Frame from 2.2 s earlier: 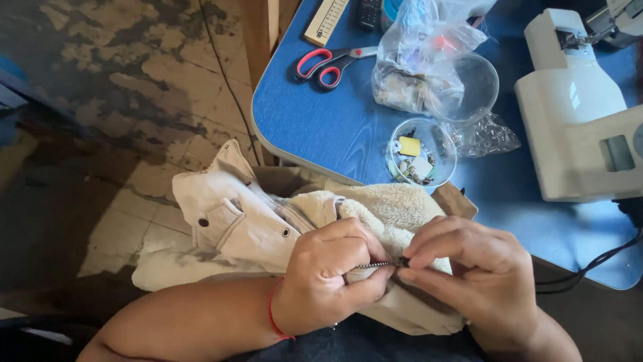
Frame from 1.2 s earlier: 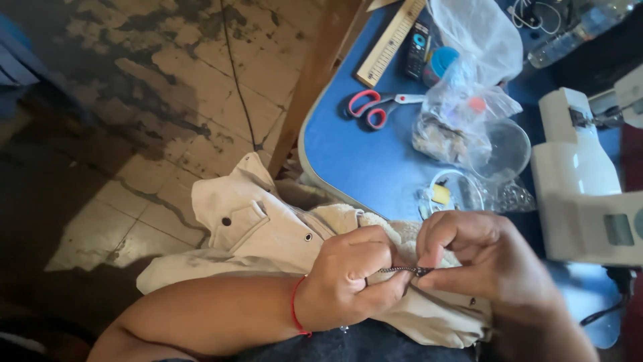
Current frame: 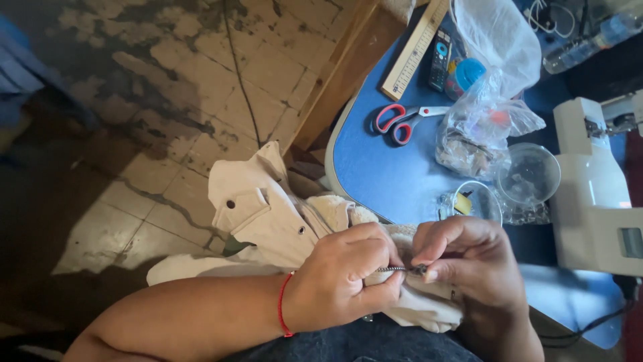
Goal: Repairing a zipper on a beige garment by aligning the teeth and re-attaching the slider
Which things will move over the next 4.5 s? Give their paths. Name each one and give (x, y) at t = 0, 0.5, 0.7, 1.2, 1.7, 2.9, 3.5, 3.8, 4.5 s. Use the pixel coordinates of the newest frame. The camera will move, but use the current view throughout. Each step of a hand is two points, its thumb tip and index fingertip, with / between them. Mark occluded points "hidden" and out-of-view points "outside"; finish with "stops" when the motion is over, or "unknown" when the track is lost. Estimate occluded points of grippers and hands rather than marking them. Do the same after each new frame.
beige fleece-lined jacket: (306, 231) (386, 313) (424, 326) (475, 336) (495, 317) (461, 286) (462, 290) (460, 282) (454, 279)
dark metal zipper slider: (420, 269) (487, 343) (516, 360) outside outside (545, 328) (546, 326) (544, 331) (538, 316)
left hand: (402, 273)/(378, 278) outside outside outside outside (551, 330)/(533, 315) (542, 328)/(523, 309) (547, 331)/(531, 326) (546, 320)/(522, 299)
right hand: (425, 276)/(429, 262) outside/(501, 332) outside/(537, 358) outside outside (562, 333)/(581, 324) (562, 335)/(578, 314) (552, 342)/(600, 358) (557, 321)/(575, 315)

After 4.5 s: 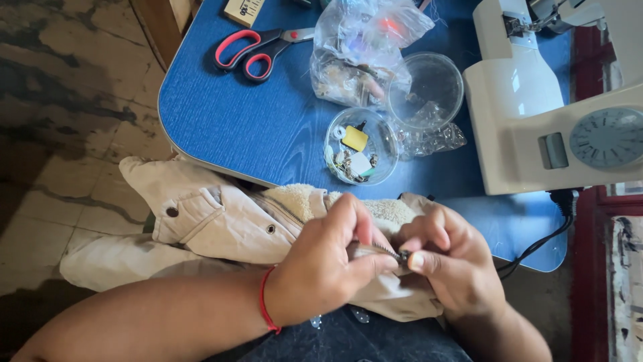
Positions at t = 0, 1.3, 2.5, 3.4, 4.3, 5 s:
beige fleece-lined jacket: (281, 231) (301, 206) (332, 218) (350, 216) (350, 218) (349, 212)
dark metal zipper slider: (403, 257) (411, 139) (386, 101) (386, 101) (386, 101) hidden
left hand: (393, 262)/(362, 241) (373, 216)/(377, 235) (344, 176)/(347, 169) (350, 168)/(351, 168) (347, 166)/(352, 165) (344, 179)/(346, 172)
right hand: (411, 261)/(441, 248) (417, 140)/(419, 139) (370, 145)/(359, 137) (368, 141)/(359, 138) (374, 140)/(369, 133) (399, 137)/(400, 125)

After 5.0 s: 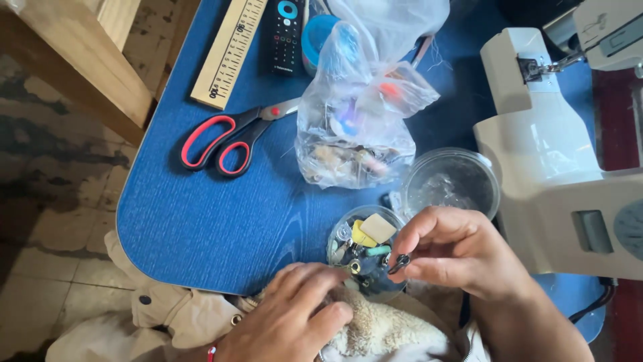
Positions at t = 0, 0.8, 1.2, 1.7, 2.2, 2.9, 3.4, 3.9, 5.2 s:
beige fleece-lined jacket: (352, 327) (350, 332) (359, 330) (358, 329) (356, 327) outside stops
dark metal zipper slider: (400, 263) (401, 240) hidden hidden hidden hidden hidden hidden hidden
silver zipper slider: hidden hidden hidden hidden (378, 235) (386, 350) outside outside outside
left hand: (341, 328)/(342, 311) (365, 361)/(356, 327) (349, 318)/(353, 309) (347, 312)/(353, 307) (350, 330)/(352, 313) outside/(384, 348) outside outside outside
right hand: (407, 273)/(407, 255) (408, 238)/(404, 242) (376, 245)/(358, 228) (364, 247)/(346, 225) (379, 239)/(379, 237) (401, 332)/(403, 314) outside outside outside

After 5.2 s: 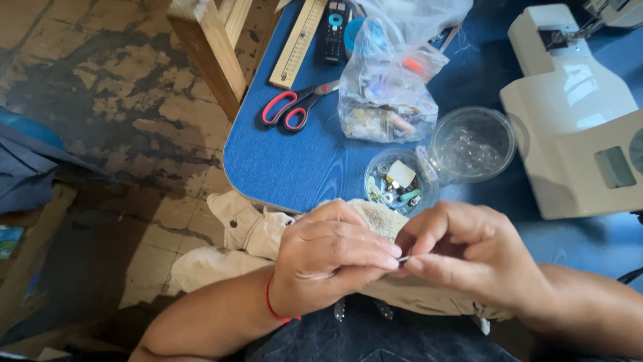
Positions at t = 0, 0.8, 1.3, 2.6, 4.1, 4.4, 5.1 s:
beige fleece-lined jacket: (276, 246) (276, 246) (344, 260) (305, 241) (299, 234) (297, 234) (288, 238)
silver zipper slider: (402, 259) (393, 268) (422, 261) (404, 260) (400, 261) (389, 255) (385, 259)
left hand: (392, 265)/(393, 261) (381, 279)/(384, 273) (345, 278)/(356, 248) (389, 260)/(386, 253) (381, 258)/(386, 249) (378, 259)/(382, 255) (378, 261)/(379, 255)
right hand: (410, 267)/(418, 261) (399, 279)/(394, 255) (425, 270)/(411, 256) (407, 269)/(420, 251) (405, 270)/(413, 258) (399, 260)/(399, 257) (388, 268)/(420, 266)

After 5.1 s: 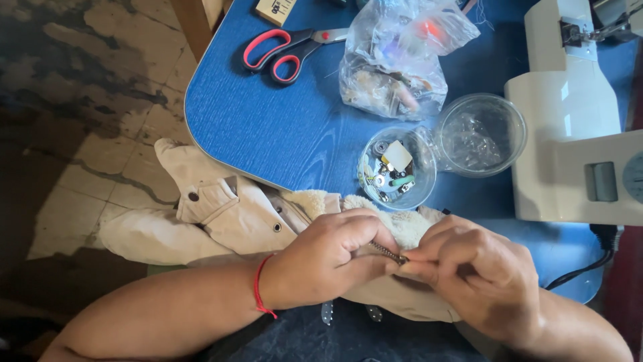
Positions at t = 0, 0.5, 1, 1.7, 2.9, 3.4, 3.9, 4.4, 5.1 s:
beige fleece-lined jacket: (286, 226) (275, 230) (263, 235) (280, 229) (301, 257) (319, 306) (276, 301) (289, 300) (294, 301)
silver zipper slider: (402, 260) (389, 258) (385, 257) hidden hidden hidden hidden hidden hidden
left hand: (396, 264)/(393, 253) (388, 272)/(385, 254) (389, 279)/(383, 260) (402, 288)/(411, 277) (386, 299)/(365, 292) (330, 306)/(313, 273) (317, 314)/(282, 296) (317, 310)/(280, 304) (342, 288)/(323, 272)
right hand: (403, 271)/(446, 275) (395, 271)/(415, 264) (395, 269)/(407, 238) (416, 285)/(420, 265) (426, 303)/(429, 299) (398, 300)/(382, 303) (370, 293)/(336, 288) (377, 287)/(342, 274) (366, 293)/(362, 284)

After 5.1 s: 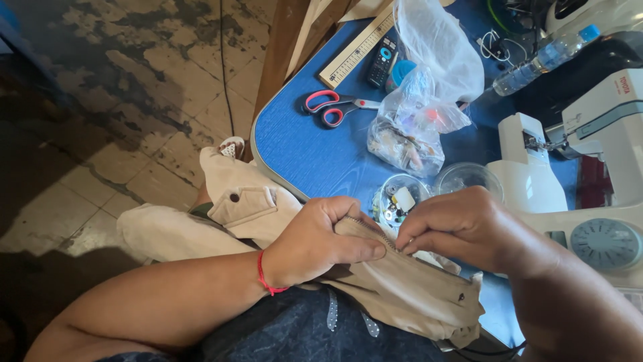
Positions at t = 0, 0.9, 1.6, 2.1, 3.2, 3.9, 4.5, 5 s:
beige fleece-lined jacket: (347, 256) (341, 256) (304, 261) (286, 257) (251, 263) (256, 269) (256, 292) (225, 304)
left hand: (383, 252)/(369, 240) (381, 250)/(363, 239) (325, 240)/(322, 228) (271, 222)/(268, 224) (351, 358)/(350, 361) outside (254, 281)/(235, 270) outside
right hand: (406, 247)/(401, 245) (393, 239)/(389, 241) (345, 231)/(344, 229) (287, 213)/(289, 214) (261, 215)/(259, 218) (239, 154)/(238, 155) (229, 179)/(230, 172) (225, 186)/(226, 182)

